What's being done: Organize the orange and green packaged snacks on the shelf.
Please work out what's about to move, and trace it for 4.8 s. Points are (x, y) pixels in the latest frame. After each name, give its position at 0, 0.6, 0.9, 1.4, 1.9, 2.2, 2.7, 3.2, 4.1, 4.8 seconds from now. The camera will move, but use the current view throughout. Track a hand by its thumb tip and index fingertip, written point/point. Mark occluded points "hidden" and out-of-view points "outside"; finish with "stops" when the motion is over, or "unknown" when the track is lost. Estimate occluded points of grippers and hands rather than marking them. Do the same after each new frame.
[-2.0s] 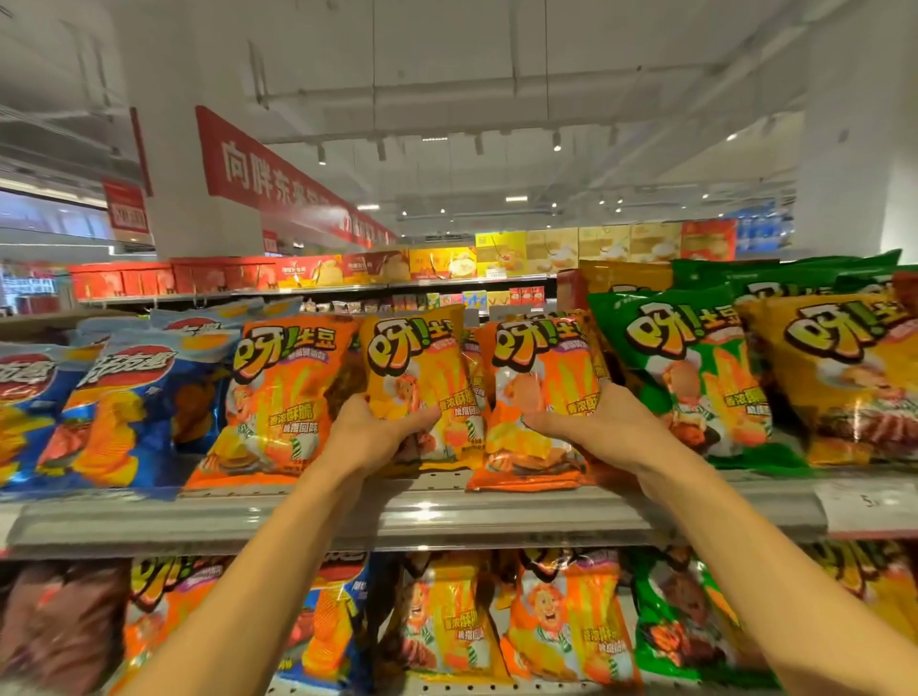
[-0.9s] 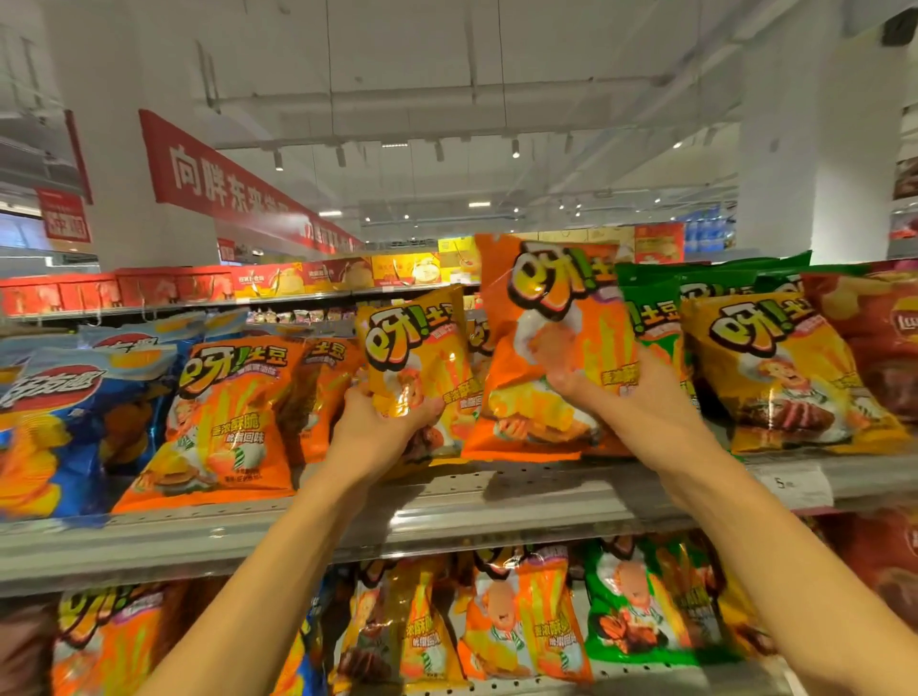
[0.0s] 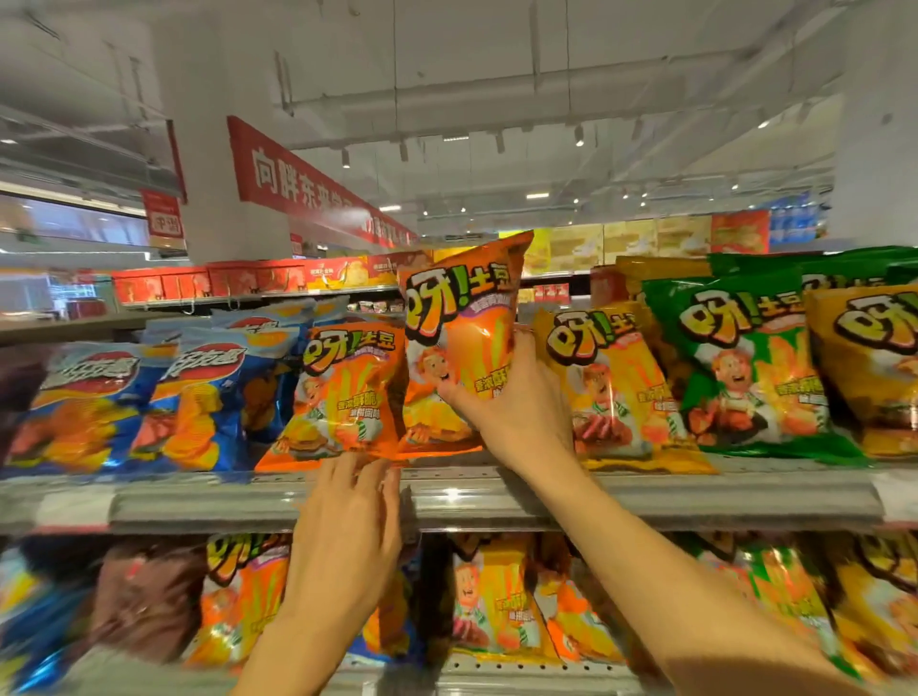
orange potato stick bag: (459, 344) (470, 391) (455, 390) stops
green potato stick bag: (746, 366) (746, 366) (746, 366) (746, 366) (764, 361) (785, 326) outside outside stops
yellow potato stick bag: (875, 366) (875, 366) (875, 366) (875, 366) (907, 365) outside outside outside (775, 369) (771, 381)
left hand: (388, 473)/(392, 476) (449, 461)/(428, 447) (620, 439)/(601, 425) (819, 376)/(696, 355) (814, 379)/(746, 397) (848, 352)/(770, 343) outside/(877, 372) (813, 426)/(782, 436) (843, 444)/(818, 439) outside
right hand: (433, 380)/(495, 343) (473, 432)/(519, 379) (695, 409)/(701, 386) outside outside outside outside outside (871, 412)/(840, 399) outside

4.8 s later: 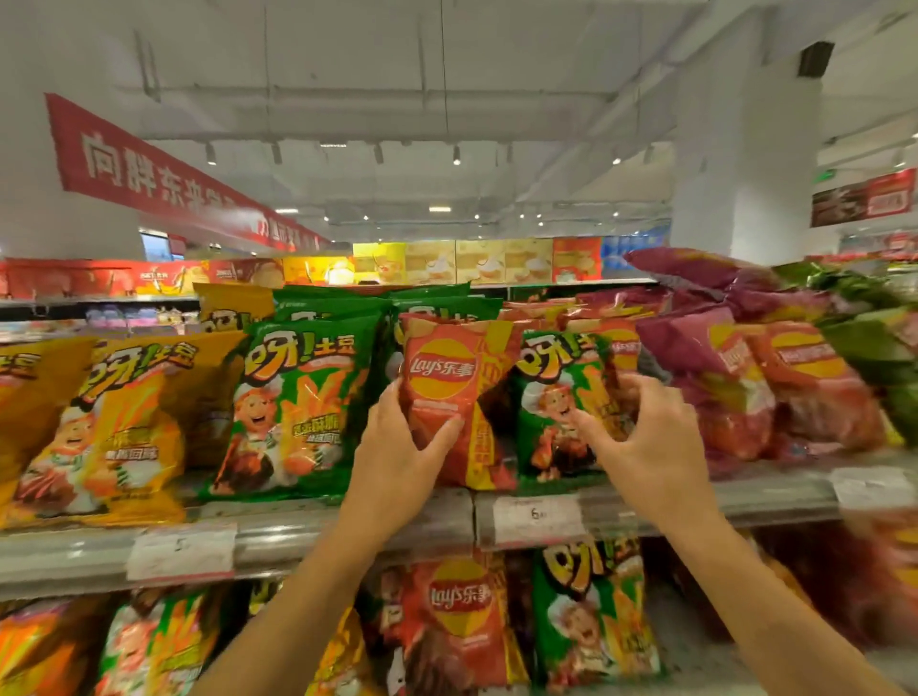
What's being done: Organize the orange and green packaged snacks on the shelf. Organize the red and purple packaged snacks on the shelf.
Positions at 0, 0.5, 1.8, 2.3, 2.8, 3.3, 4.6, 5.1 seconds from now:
red Lay's chip bag: (456, 402) (450, 402) (533, 390) (561, 395) stops
green potato stick bag: (564, 406) (563, 403) (646, 366) (441, 376) (416, 397) (423, 404) stops
purple Lay's chip bag: (713, 380) (713, 380) (713, 380) (713, 380) (713, 380) (713, 380) (732, 374) (783, 379)
red Lay's chip bag: (815, 387) (815, 387) (815, 387) (815, 387) (815, 387) (815, 387) (858, 357) outside
left hand: (464, 417)/(404, 374) (467, 412)/(430, 411) (553, 443)/(494, 406) (385, 518)/(369, 495) (386, 536)/(367, 502) (623, 482)/(594, 448) (795, 393)/(715, 384) (833, 384)/(783, 399)
right hand: (570, 414)/(617, 382) (545, 422)/(571, 423) (635, 407)/(649, 385) (411, 413)/(473, 393) (377, 442)/(450, 411) (670, 407)/(667, 421) (877, 392)/(871, 352) outside

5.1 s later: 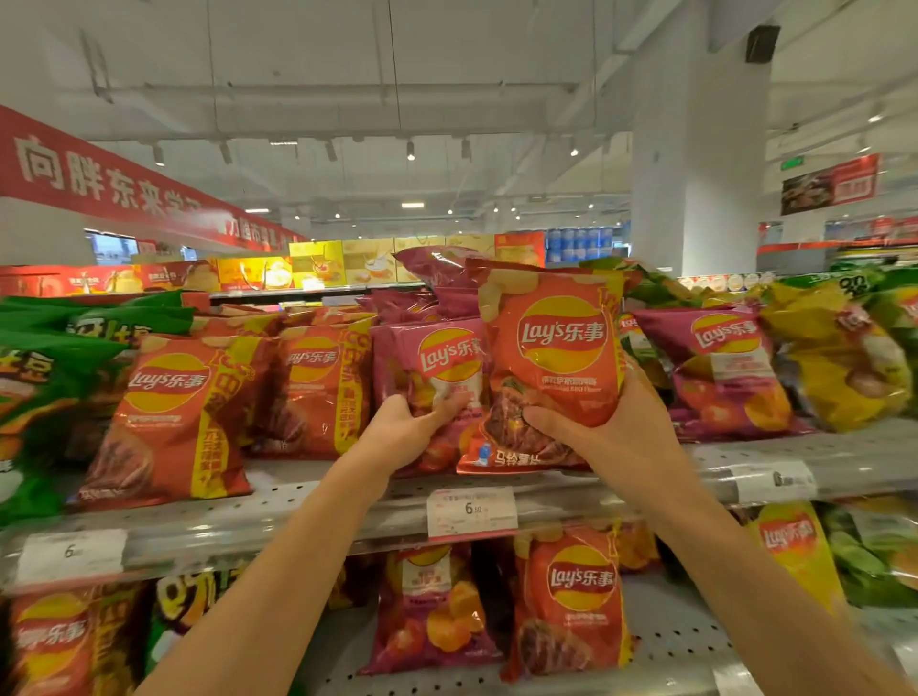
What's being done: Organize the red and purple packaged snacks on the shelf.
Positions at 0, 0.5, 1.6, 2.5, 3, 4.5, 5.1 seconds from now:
purple Lay's chip bag: (438, 387) (459, 391) stops
red Lay's chip bag: (548, 366) (358, 358) (294, 413) stops
green Lay's cucumber chip bag: (641, 352) (641, 352) (641, 352) (604, 383) (593, 378) (735, 370) (735, 370)
purple Lay's chip bag: (724, 370) (724, 370) (724, 370) (706, 371) (682, 353) (669, 335) (580, 381)
left hand: (468, 394)/(450, 408) (235, 485)/(235, 497) (374, 473)/(367, 482) (640, 384)/(591, 389) (627, 389)/(554, 366) (602, 452)/(582, 481) (595, 451)/(566, 475)
right hand: (524, 411)/(574, 347) (316, 411)/(403, 353) (383, 431)/(394, 419) (723, 395)/(733, 395) (710, 399)/(716, 353) (682, 386)/(695, 344) (585, 421)/(590, 382)

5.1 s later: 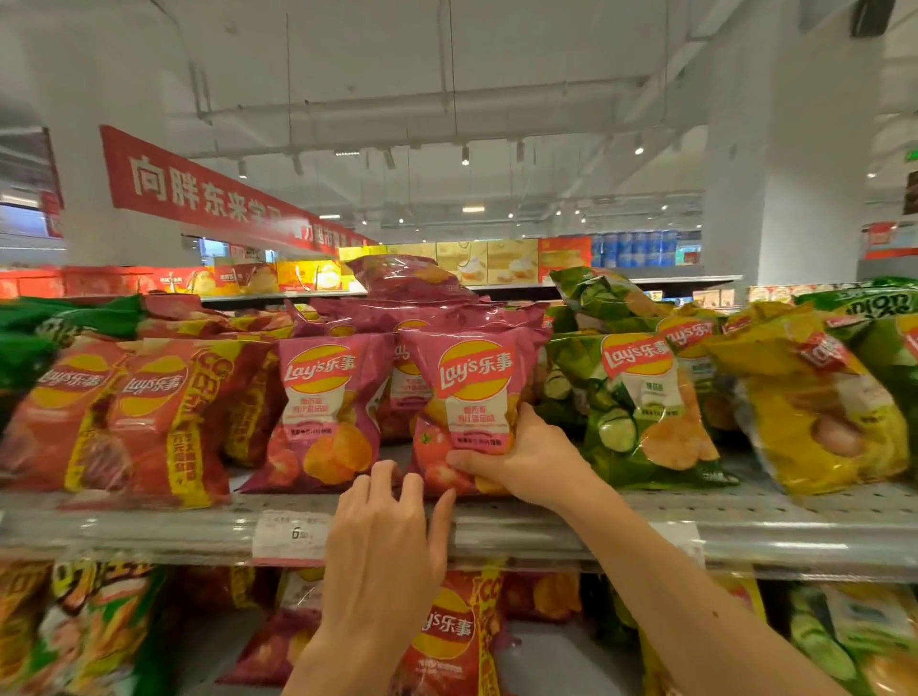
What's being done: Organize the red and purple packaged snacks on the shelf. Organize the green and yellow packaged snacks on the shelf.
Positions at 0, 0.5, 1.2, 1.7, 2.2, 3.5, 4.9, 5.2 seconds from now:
yellow Lay's chip bag: (815, 399) (815, 399) (815, 399) (815, 399) (830, 397) outside outside hidden
green Lay's cucumber chip bag: (898, 380) (898, 380) (898, 380) (898, 380) outside outside outside hidden
left hand: (442, 489)/(414, 511) (460, 505)/(416, 521) (740, 501)/(709, 490) outside/(745, 370) (875, 421)/(767, 398) (851, 484)/(807, 528) outside outside
right hand: (442, 453)/(490, 408) (422, 449)/(457, 425) (868, 461)/(866, 471) outside outside outside outside unknown

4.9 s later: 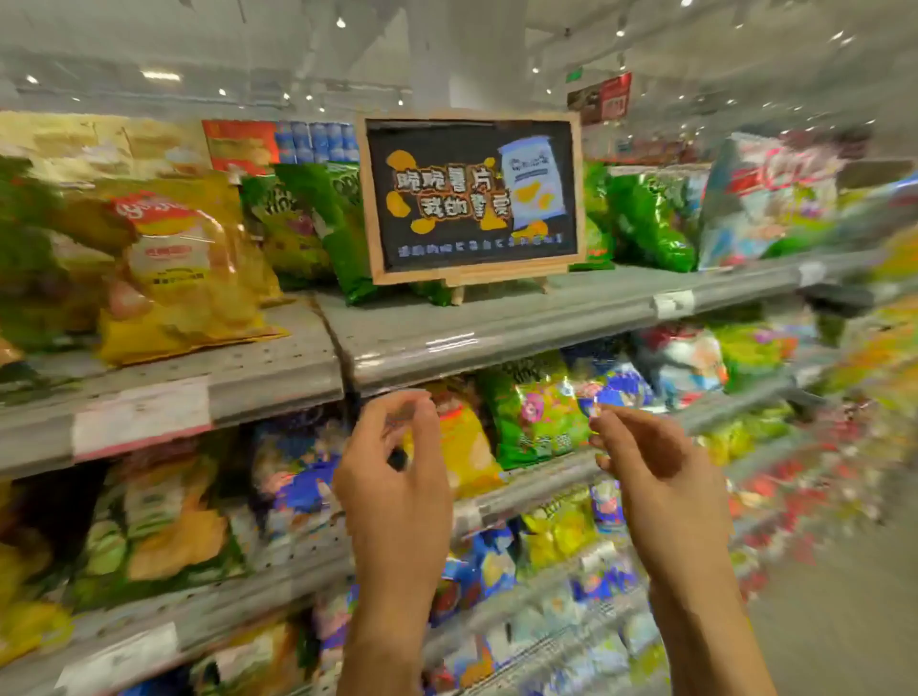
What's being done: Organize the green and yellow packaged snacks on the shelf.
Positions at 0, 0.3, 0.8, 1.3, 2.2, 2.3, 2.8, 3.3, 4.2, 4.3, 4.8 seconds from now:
white shrimp flakes bag: (746, 201) (746, 201) (746, 201) (746, 201) (746, 201) (746, 201) (750, 202) (751, 194) (794, 211) stops
green onion rings bag: (803, 222) (803, 222) (803, 222) (803, 222) (803, 222) (803, 222) (796, 209) (800, 194) (897, 184) (866, 179) (738, 202)
left hand: (426, 398)/(435, 401) (682, 410)/(683, 408) (819, 342)/(819, 344) (833, 243)/(823, 247) (835, 213)/(827, 215) (826, 215)/(814, 216) (794, 229)/(714, 219) (783, 219)/(725, 214) (784, 220)/(760, 239) (767, 229)/(748, 243) (745, 273)/(714, 280)
right hand: (597, 419)/(593, 421) (897, 438)/(892, 438) outside outside (844, 215)/(835, 213) (827, 216)/(820, 207) (815, 221)/(778, 219) (806, 212)/(795, 200) (914, 207)/(882, 198) (882, 204)/(858, 192) (755, 223)/(742, 214)

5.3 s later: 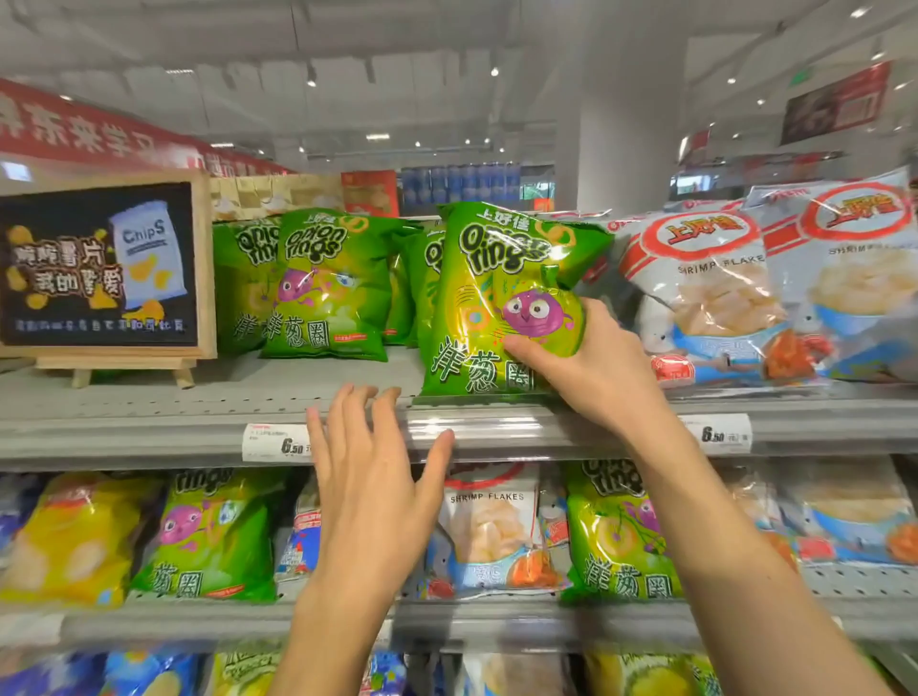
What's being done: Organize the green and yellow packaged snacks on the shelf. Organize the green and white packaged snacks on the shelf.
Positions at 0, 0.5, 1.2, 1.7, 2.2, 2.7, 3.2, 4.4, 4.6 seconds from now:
white shrimp flakes bag: (488, 531) (488, 531) (488, 531) (486, 522) (505, 517) (624, 519) (590, 524) stops
green onion rings bag: (620, 534) (620, 534) (620, 534) (629, 529) (695, 525) (818, 575) (692, 581) (469, 526) (471, 525)
left hand: (439, 432)/(399, 399) (400, 524)/(362, 494) (469, 553)/(429, 525) (495, 544)/(457, 522) (515, 539)/(474, 513) (628, 541)/(584, 519) (552, 554)/(544, 553) (369, 656)/(359, 603) (366, 661)/(360, 604)
right hand: (500, 340)/(561, 312) (715, 503)/(699, 507) (662, 556)/(703, 529) (618, 541)/(647, 517) (683, 536)/(710, 519) (801, 627)/(823, 602) (697, 646)/(707, 600) (448, 547)/(478, 523) (449, 550)/(476, 522)

